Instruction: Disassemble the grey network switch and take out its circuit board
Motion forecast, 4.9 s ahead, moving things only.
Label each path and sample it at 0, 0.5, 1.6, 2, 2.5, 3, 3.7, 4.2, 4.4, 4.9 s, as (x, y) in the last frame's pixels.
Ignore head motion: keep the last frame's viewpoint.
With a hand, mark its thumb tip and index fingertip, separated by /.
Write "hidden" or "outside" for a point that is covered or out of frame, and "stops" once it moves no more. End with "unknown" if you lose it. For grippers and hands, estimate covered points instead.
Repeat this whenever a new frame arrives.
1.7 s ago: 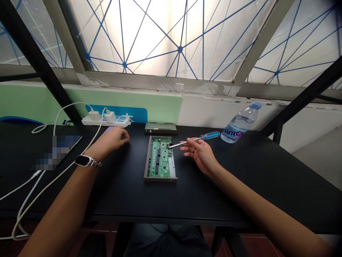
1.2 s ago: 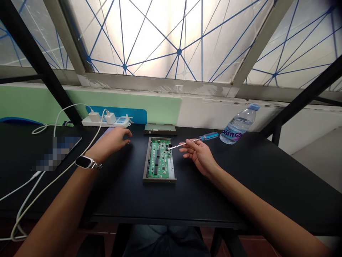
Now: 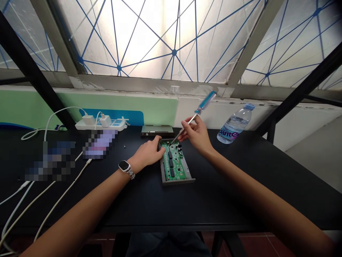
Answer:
blue-handled screwdriver: (194, 117) (168, 110) (167, 113) stops
left hand: (163, 148)/(162, 139) (166, 149)/(161, 139) (162, 140)/(162, 138) (166, 134)/(170, 136) (165, 134)/(169, 136) (166, 149)/(165, 135) (164, 150)/(166, 136) (164, 150)/(165, 136) (165, 150)/(168, 140) (165, 149)/(168, 139)
right hand: (181, 121)/(186, 122) (162, 122)/(162, 121) (163, 126)/(159, 123) (161, 123)/(162, 122) (161, 112)/(172, 118) (161, 112)/(172, 117) (161, 112)/(167, 116) (162, 112)/(169, 116) (161, 112)/(170, 116) (160, 111)/(171, 118)

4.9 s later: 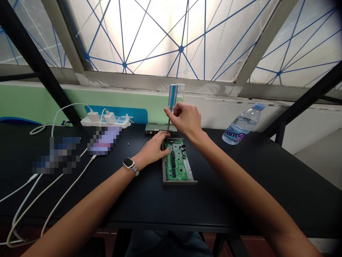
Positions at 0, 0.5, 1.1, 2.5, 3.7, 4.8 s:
left hand: (169, 148)/(173, 138) (168, 148)/(173, 138) (169, 148)/(173, 138) (171, 132)/(169, 131) stops
right hand: (166, 109)/(176, 117) (169, 111)/(174, 116) (167, 110)/(178, 116) (167, 122)/(170, 124) stops

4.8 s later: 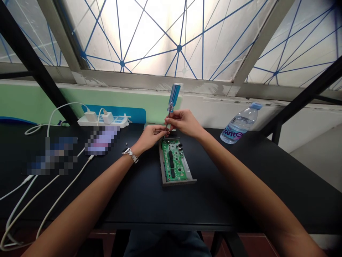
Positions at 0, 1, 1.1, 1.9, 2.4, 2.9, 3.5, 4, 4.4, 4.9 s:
blue-handled screwdriver: (170, 111) (168, 112) (169, 112) (169, 113) (167, 110) (169, 110) (166, 109) (190, 109) (198, 131) (201, 132)
left hand: (170, 132)/(170, 131) (170, 131)/(168, 130) (169, 131)/(170, 128) (168, 131)/(171, 131) (167, 130)/(170, 131) (167, 130)/(169, 130) (167, 129)/(169, 129) (163, 136)/(164, 134) (164, 149)/(165, 145) (157, 144)/(159, 145)
right hand: (165, 121)/(167, 123) (163, 121)/(167, 124) (163, 121)/(166, 124) (162, 123)/(168, 125) (163, 119)/(162, 123) (163, 120)/(167, 121) (163, 120)/(162, 122) (179, 117)/(181, 118) (186, 134)/(192, 134) (190, 134)/(196, 135)

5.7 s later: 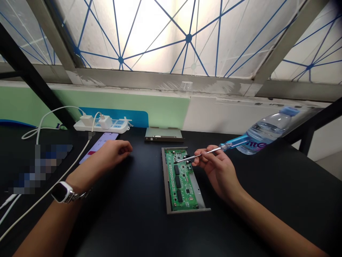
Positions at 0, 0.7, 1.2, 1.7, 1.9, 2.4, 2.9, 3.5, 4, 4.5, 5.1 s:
blue-handled screwdriver: (217, 149) (214, 149) (222, 147) (252, 139) (250, 138) (217, 126) (191, 120) stops
grey switch case with green circuit board: (182, 181) (182, 181) (184, 182) (181, 184) (181, 192) (182, 190) stops
left hand: (130, 153)/(131, 153) (128, 154)/(132, 153) (160, 184)/(164, 175) (195, 193)/(185, 184) (199, 173)/(190, 173) (173, 151)/(176, 154) stops
right hand: (201, 151)/(210, 151) (200, 151)/(207, 151) (211, 146)/(213, 145) (231, 139)/(236, 137) (232, 136)/(236, 137) (201, 131)/(201, 134) (180, 130)/(181, 132) (183, 131)/(182, 131) stops

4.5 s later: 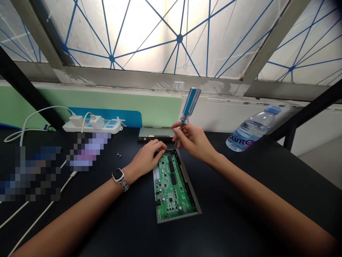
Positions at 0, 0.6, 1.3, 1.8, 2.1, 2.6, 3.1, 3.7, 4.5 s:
left hand: (164, 150)/(167, 152) (165, 151)/(168, 151) (178, 148)/(182, 147) (176, 148)/(182, 148) (176, 148)/(181, 150) (175, 148)/(180, 147) (176, 149)/(179, 147) (177, 148)/(181, 147) (179, 146)/(177, 149)
right hand: (174, 130)/(173, 130) (174, 131)/(171, 130) (175, 122)/(189, 128) (176, 122)/(179, 124) (176, 124)/(178, 126) (176, 122)/(188, 123) (175, 124)/(178, 126) (172, 140)/(178, 142) (170, 138)/(172, 140)

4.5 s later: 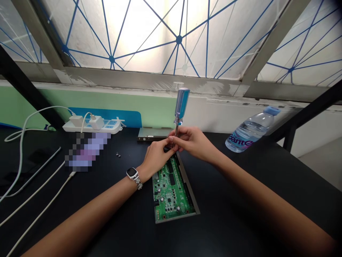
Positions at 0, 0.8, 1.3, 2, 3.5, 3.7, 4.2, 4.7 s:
blue-handled screwdriver: (178, 122) (179, 120) (178, 116) (178, 116) (179, 116) (180, 117) (180, 117) (206, 134)
grey switch case with green circuit board: (173, 186) (172, 185) (170, 173) stops
left hand: (178, 146)/(176, 150) (167, 150)/(173, 150) (171, 143)/(175, 140) (174, 142)/(174, 142) (173, 142)/(175, 142) (172, 142)/(175, 142) (172, 142)/(174, 142) (159, 158)/(160, 155)
right hand: (169, 138)/(171, 140) (173, 137)/(172, 138) (174, 131)/(168, 127) (173, 134)/(174, 138) (173, 133)/(175, 136) (173, 132)/(171, 134) (174, 132)/(174, 136) (186, 141)/(194, 141)

